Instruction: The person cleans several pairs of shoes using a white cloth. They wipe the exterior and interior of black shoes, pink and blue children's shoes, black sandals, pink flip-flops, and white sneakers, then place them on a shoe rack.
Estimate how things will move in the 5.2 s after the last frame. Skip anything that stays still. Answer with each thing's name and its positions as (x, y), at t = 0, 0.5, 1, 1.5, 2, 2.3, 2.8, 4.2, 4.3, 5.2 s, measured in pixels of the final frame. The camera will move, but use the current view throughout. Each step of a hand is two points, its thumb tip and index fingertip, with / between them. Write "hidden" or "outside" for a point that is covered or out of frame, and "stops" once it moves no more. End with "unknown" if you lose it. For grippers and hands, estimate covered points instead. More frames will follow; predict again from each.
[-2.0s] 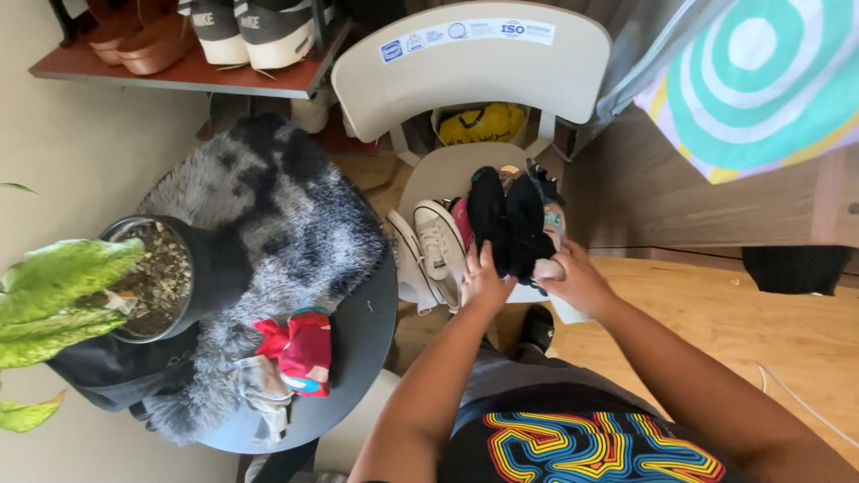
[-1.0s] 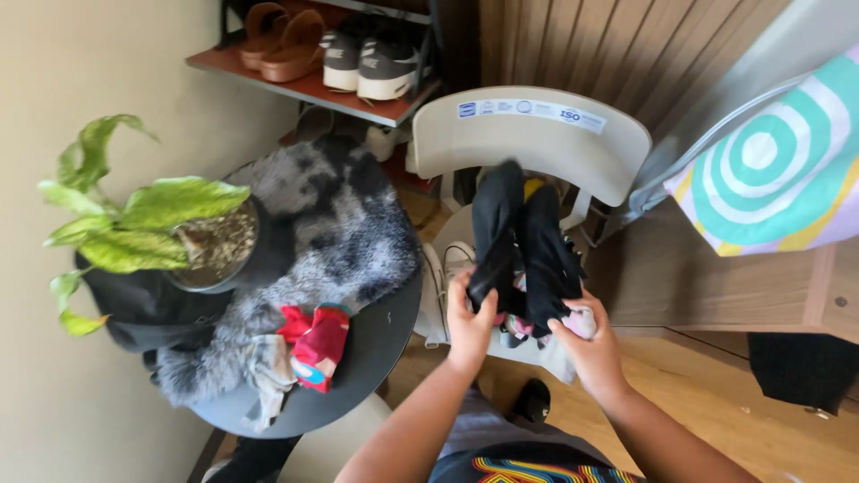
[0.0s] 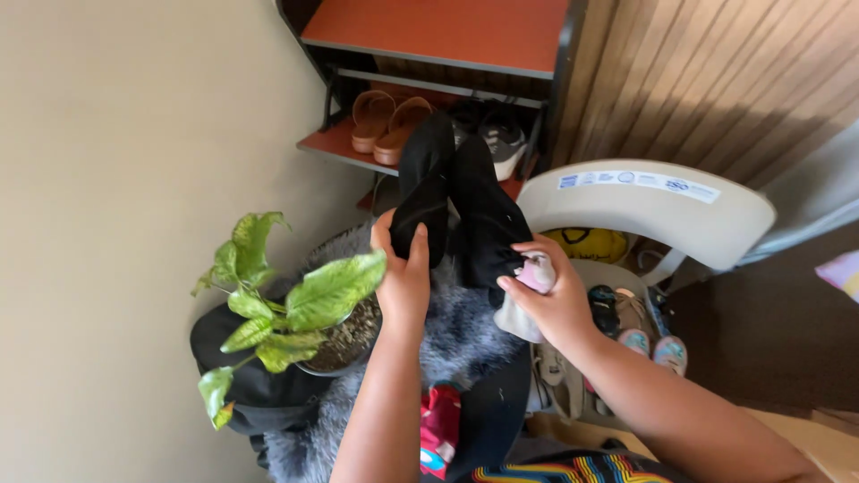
black sock-like shoe: (423, 184) (361, 128) (386, 69) (372, 121) (356, 76) (344, 94) (367, 88) (344, 76) (347, 77) (356, 74)
black sock-like shoe: (486, 215) (432, 164) (467, 127) (434, 146) (386, 132) (392, 117) (390, 112) (375, 92) (375, 95) (392, 89)
white cloth: (526, 295) (476, 242) (516, 200) (483, 211) (409, 198) (419, 180) (411, 164) (405, 127) (404, 126) (421, 127)
left hand: (419, 225)/(400, 211) (355, 162)/(336, 152) (374, 111)/(356, 105) (351, 123)/(338, 120) (348, 85)/(336, 75) (317, 67)/(315, 66) (348, 103)/(299, 88) (348, 101)/(317, 79) (350, 101)/(323, 79) (364, 113)/(354, 105)
right hand: (497, 284)/(515, 250) (443, 224)/(462, 195) (487, 178)/(506, 152) (455, 202)/(471, 176) (387, 188)/(404, 168) (392, 172)/(414, 148) (392, 142)/(413, 131) (413, 81)/(402, 78) (412, 79)/(404, 77) (407, 121)/(428, 102)

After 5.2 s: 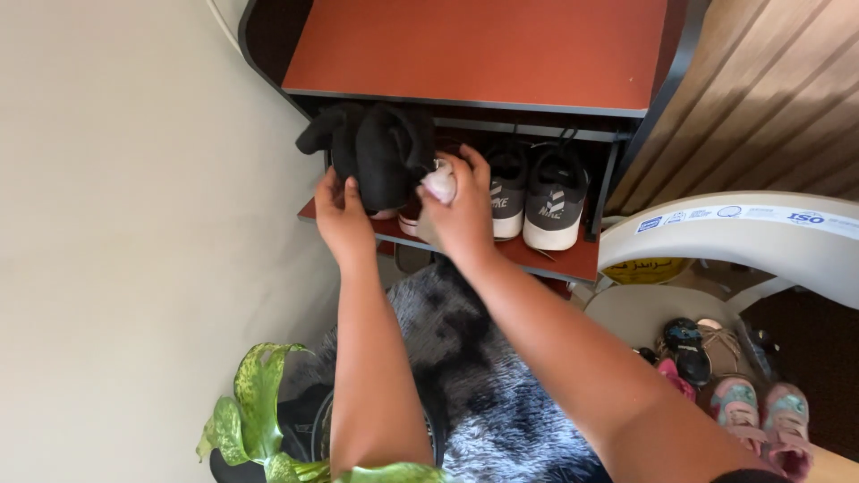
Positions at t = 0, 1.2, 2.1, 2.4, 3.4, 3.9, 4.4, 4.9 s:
black sock-like shoe: (336, 141) (363, 178) stops
black sock-like shoe: (391, 156) (403, 190) (459, 164) (451, 221) stops
white cloth: (436, 195) (432, 238) (492, 266) (506, 277) (790, 429) outside outside outside
pink and blue children's shoe: (737, 413) (737, 413) (737, 413) (737, 413) (737, 413) (776, 432) (813, 456) outside
left hand: (353, 176)/(337, 165) (380, 199)/(348, 176) (461, 205)/(422, 176) (481, 235)/(451, 201) (710, 406)/(709, 383) (734, 462)/(732, 447) (755, 473)/(723, 449) outside
right hand: (417, 189)/(441, 156) (417, 233)/(409, 185) (480, 278)/(469, 231) (488, 278)/(487, 227) (758, 396)/(764, 378) outside/(769, 476) (840, 466)/(827, 447) outside

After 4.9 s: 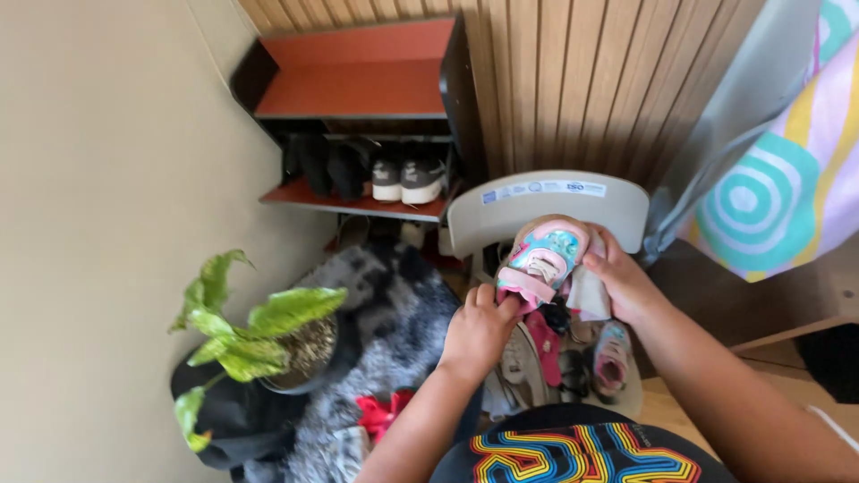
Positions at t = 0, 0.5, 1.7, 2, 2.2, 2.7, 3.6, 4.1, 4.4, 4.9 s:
white cloth: (589, 288) (562, 263) (566, 258) (599, 250) (602, 232) (638, 232) (638, 259) (613, 247) (616, 263) (622, 290)
pink and blue children's shoe: (542, 260) (503, 246) (582, 249) (609, 283) (608, 268) (617, 211) (565, 214) (605, 226) (614, 228) (617, 217)
left hand: (517, 320)/(507, 310) (482, 277)/(493, 280) (562, 292)/(554, 263) (583, 302)/(565, 290) (580, 283)/(564, 280) (581, 275)/(573, 262) (573, 269)/(552, 256) (585, 296)/(582, 282) (589, 305)/(590, 290) (591, 301)/(586, 284)
right hand: (574, 260)/(575, 227) (531, 249)/(553, 212) (551, 288)/(539, 252) (592, 260)/(583, 223) (599, 253)/(584, 215) (616, 225)/(612, 200) (629, 253)/(625, 195) (613, 244)/(581, 220) (607, 260)/(582, 252) (616, 297)/(602, 292)

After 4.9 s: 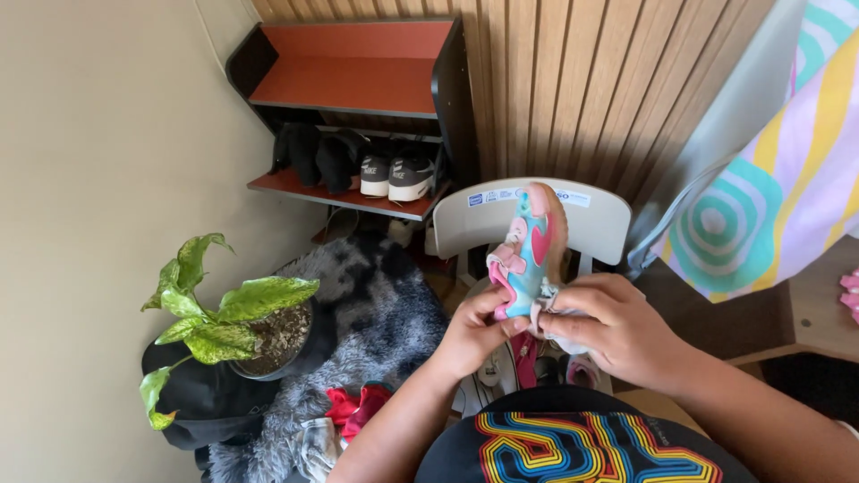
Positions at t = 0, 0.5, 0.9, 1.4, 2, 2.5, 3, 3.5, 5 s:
white cloth: (558, 319) (572, 287) (563, 304) (571, 311) (567, 333) (584, 286) (576, 315) (619, 279) (539, 300)
pink and blue children's shoe: (530, 252) (537, 263) (531, 262) (542, 271) (547, 263) (544, 268) (538, 258) (562, 252) (487, 287)
left hand: (532, 326)/(530, 310) (538, 333)/(541, 312) (533, 328)/(535, 310) (547, 342)/(549, 325) (554, 342)/(558, 321) (559, 340)/(556, 320) (538, 329)/(546, 316) (526, 310)/(538, 296) (505, 316)/(507, 319)
right hand: (553, 325)/(540, 319) (578, 282)/(556, 276) (580, 304)/(544, 292) (580, 302)/(550, 289) (573, 322)/(540, 306) (600, 277)/(570, 250) (591, 313)/(560, 287) (592, 266)/(616, 213) (545, 308)/(520, 282)

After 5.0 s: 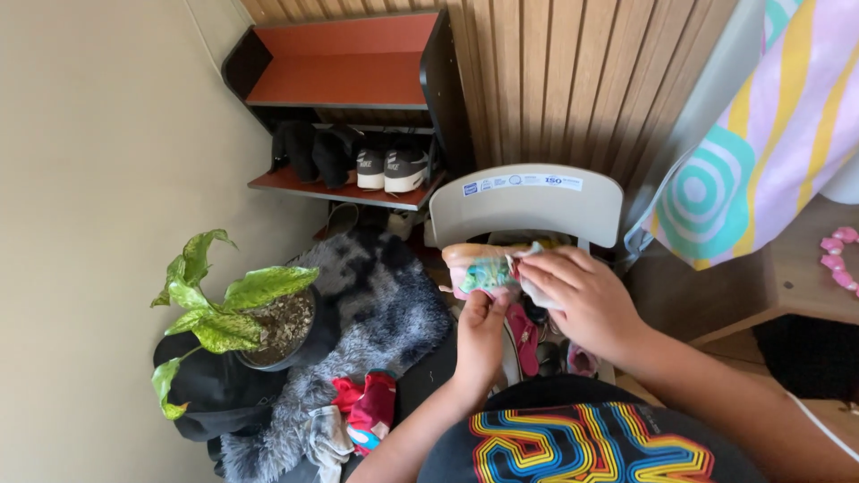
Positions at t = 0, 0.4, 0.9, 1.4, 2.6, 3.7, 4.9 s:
white cloth: (537, 279) (531, 311) (524, 298) (519, 299) (533, 285) (588, 283) (560, 255)
pink and blue children's shoe: (486, 270) (489, 269) (500, 272) (487, 263) (493, 265) (526, 257) (511, 245)
left hand: (505, 298)/(507, 300) (505, 301)/(497, 314) (526, 308)/(521, 313) (501, 285)/(501, 291) (499, 274)/(500, 293) (522, 293)/(517, 277) (482, 312)/(437, 249)
right hand: (543, 287)/(517, 262) (532, 312)/(503, 286) (533, 304)/(496, 260) (532, 315)/(497, 263) (549, 315)/(510, 265) (561, 263)/(579, 221) (545, 213)/(560, 195)

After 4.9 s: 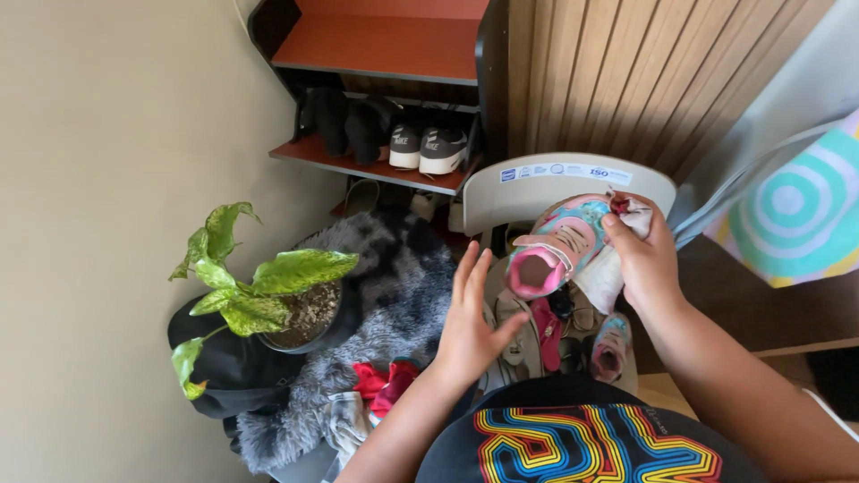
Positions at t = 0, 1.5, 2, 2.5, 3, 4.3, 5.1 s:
white cloth: (611, 262) (422, 252) (345, 213) (330, 193) (328, 156) (350, 154) (627, 335)
pink and blue children's shoe: (557, 247) (384, 194) (312, 162) (309, 144) (308, 133) (316, 127) (316, 127)
left hand: (528, 317)/(486, 248) (411, 222)/(361, 203) (340, 179)/(291, 165) (329, 159)/(286, 143) (315, 153)/(293, 144) (331, 150)/(319, 143) (610, 312)/(606, 297)
right hand: (600, 216)/(616, 198) (405, 234)/(401, 204) (323, 169)/(326, 170) (313, 156)/(319, 149) (317, 144)/(325, 136) (343, 162)/(344, 142) (607, 300)/(610, 289)

